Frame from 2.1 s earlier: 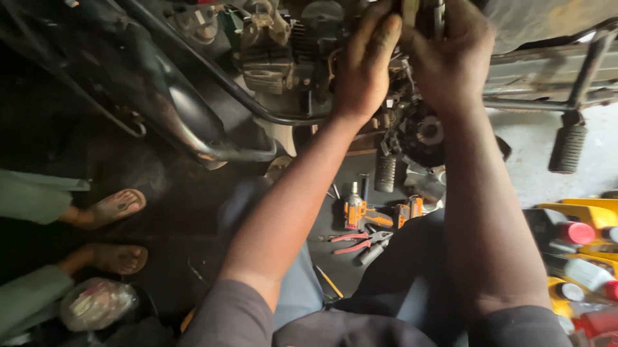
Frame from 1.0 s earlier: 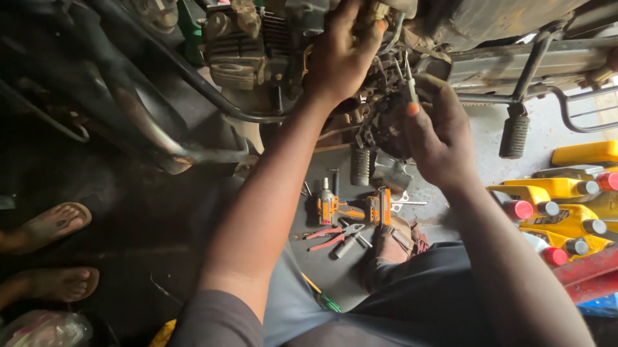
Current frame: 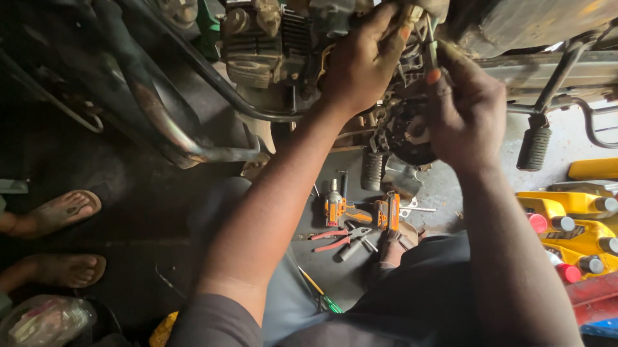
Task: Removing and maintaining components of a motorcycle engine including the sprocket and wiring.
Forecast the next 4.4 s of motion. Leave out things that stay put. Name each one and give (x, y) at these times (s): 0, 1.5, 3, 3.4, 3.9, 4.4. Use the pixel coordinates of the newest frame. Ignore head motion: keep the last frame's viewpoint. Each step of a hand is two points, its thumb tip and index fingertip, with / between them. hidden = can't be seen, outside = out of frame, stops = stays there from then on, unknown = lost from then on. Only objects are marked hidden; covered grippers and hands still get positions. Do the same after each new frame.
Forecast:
orange-handled needle-nose pliers: (432, 54) (417, 46) (431, 38) (435, 37) (436, 46) (433, 50)
left hand: (409, 30)/outside (413, 18)/(415, 7) (409, 49)/(422, 17) (409, 50)/(420, 9) (417, 26)/(416, 17) (416, 2)/(402, 16)
right hand: (435, 70)/(432, 42) (414, 57)/(428, 18) (438, 56)/(442, 19) (438, 51)/(426, 52) (436, 58)/(426, 45) (432, 65)/(447, 32)

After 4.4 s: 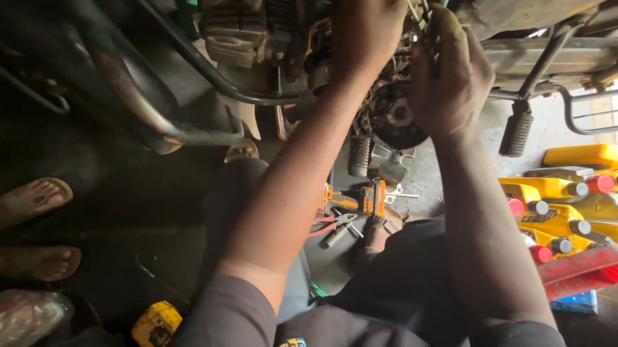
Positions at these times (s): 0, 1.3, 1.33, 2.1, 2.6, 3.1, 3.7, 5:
orange-handled needle-nose pliers: (425, 33) (421, 33) (422, 31) (417, 35) (452, 39) (450, 39) (449, 41) (419, 20)
left hand: outside outside/(407, 3) outside/(408, 2) outside outside outside outside (395, 4)/outside
right hand: (423, 49)/(440, 13) (431, 40)/(414, 27) (434, 39)/(413, 30) (435, 34)/(408, 36) (429, 53)/(422, 44) (422, 46)/(414, 39) (420, 35)/(411, 37) outside

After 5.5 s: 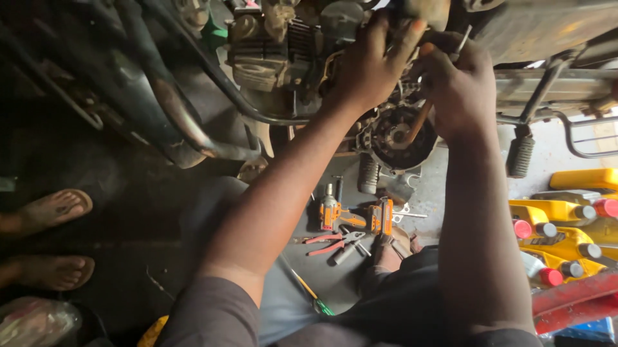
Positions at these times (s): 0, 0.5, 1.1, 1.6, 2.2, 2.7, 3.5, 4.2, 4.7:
orange-handled needle-nose pliers: (439, 79) (425, 71) (442, 23) (460, 16) (526, 83) (484, 127) (474, 171) (473, 261) (355, 240)
engine stator cover with wire lead: (402, 135) (402, 135) (402, 135) (402, 135) (402, 135) (414, 120) (421, 133) (419, 259) (325, 236)
left hand: (418, 31)/(405, 16) (407, 34)/(405, 22) (410, 44)/(408, 13) (416, 58)/(415, 44) (390, 73)/(389, 57) (396, 45)/(393, 42) (401, 63)/(398, 54) (356, 123)/(356, 108) (266, 91)/(240, 91)
right hand: (426, 46)/(422, 37) (413, 23)/(411, 27) (418, 9)/(445, 42) (440, 17)/(456, 37) (495, 32)/(487, 50) (444, 83)/(467, 91) (436, 147)/(443, 158) (440, 247)/(453, 247) (354, 228)/(363, 227)

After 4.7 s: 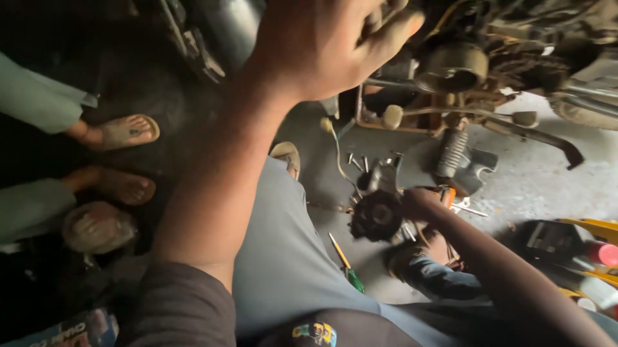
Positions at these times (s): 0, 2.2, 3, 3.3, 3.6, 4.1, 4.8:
orange-handled needle-nose pliers: (418, 229) (349, 177) stops
engine stator cover with wire lead: (380, 213) (305, 119) stops
orange cordless impact wrench: (445, 197) (427, 182) (605, 201) outside (584, 160) (548, 138) (560, 119)
left hand: (424, 29)/(387, 22) outside (479, 57)/(468, 63) (501, 163)/(496, 139) (481, 154)/(484, 142) (476, 125)/(461, 96) (479, 109)/(457, 81)
right hand: (399, 211)/(408, 212) (399, 191)/(411, 179) (489, 195)/(504, 165) (499, 168)/(519, 129) (488, 167)/(498, 144) (479, 139)/(488, 119) (479, 133)/(495, 112)

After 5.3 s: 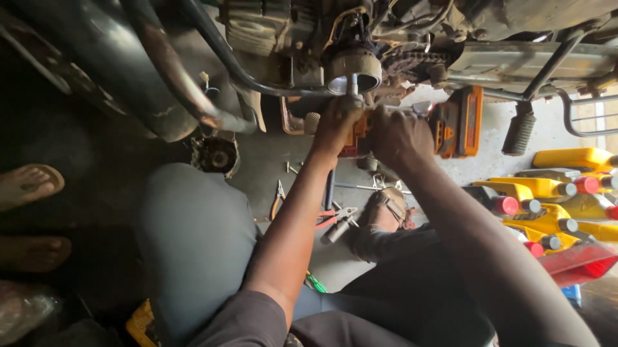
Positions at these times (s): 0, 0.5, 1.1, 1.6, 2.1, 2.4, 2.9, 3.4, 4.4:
orange cordless impact wrench: (394, 127) (397, 127) (398, 128) (395, 130) (399, 138) (391, 179) (288, 199) (263, 178) (261, 178)
left hand: (359, 111)/(357, 100) (356, 111)/(352, 99) (358, 113)/(351, 98) (358, 115)/(352, 101) (345, 90)/(356, 97) (346, 123)/(343, 130) (283, 44)/(259, 34) (259, 40)/(239, 44) (269, 26)/(251, 37)
right hand: (374, 131)/(381, 118) (374, 135)/(380, 121) (362, 145)/(378, 123) (371, 138)/(380, 119) (374, 140)/(383, 129) (368, 181)/(370, 174) (275, 199)/(284, 193) (265, 189)/(269, 180) (340, 100)/(335, 103)

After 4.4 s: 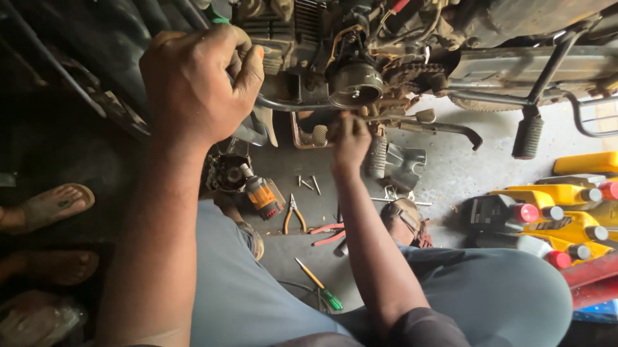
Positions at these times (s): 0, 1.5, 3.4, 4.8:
left hand: (255, 49)/(239, 60) (246, 65)/(244, 72) (229, 88)/(218, 101) unknown
right hand: (341, 116)/(336, 119) (364, 94)/(354, 89) (320, 209)/(317, 203) (343, 180)/(341, 184)

